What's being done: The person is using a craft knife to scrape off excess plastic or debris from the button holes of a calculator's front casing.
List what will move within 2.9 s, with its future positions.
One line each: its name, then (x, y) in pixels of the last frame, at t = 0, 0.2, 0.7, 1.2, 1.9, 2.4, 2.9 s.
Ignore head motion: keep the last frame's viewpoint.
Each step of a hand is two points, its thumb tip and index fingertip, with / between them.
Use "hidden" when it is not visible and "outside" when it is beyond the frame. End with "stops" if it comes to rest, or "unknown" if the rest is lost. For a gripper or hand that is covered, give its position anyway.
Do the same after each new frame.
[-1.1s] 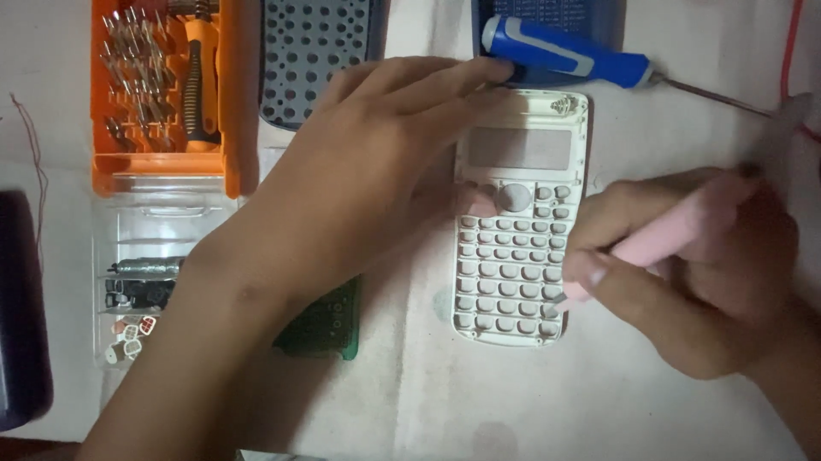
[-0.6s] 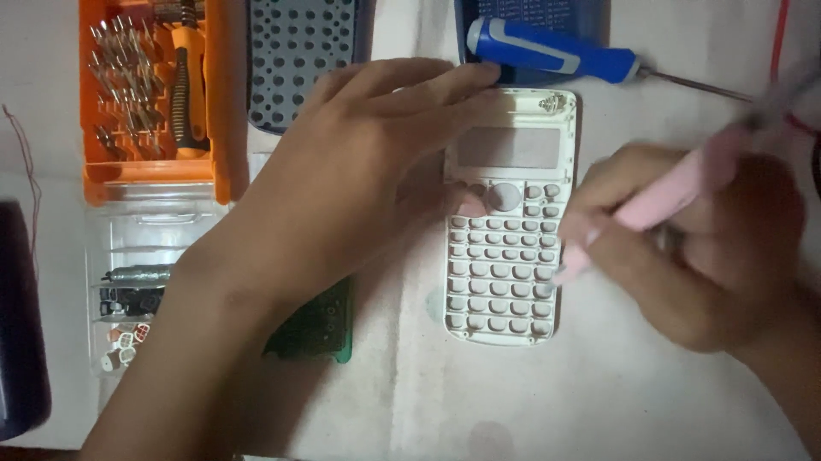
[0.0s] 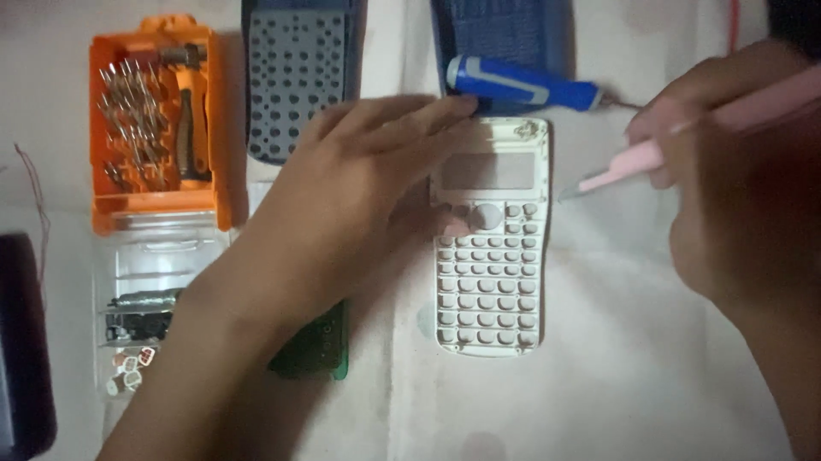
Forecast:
white calculator front casing: (493, 237) (493, 237) (499, 272) (473, 347) (351, 11) (383, 24) (395, 31)
pink craft knife: (712, 128) (750, 94) (702, 112) (715, 70) (791, 84) (766, 103) (797, 86)
left hand: (464, 216)/(484, 129) (457, 237)/(476, 141) (514, 414)/(555, 384) (480, 453)/(494, 430) (335, 128)/(363, 115) (355, 170)/(433, 128) (345, 157)/(423, 87)
right hand: (678, 117)/(647, 144) (688, 84)/(661, 119) (664, 88)/(653, 148) (678, 39)/(647, 96) (769, 43)/(730, 91) (735, 59)/(689, 110) (768, 30)/(709, 94)

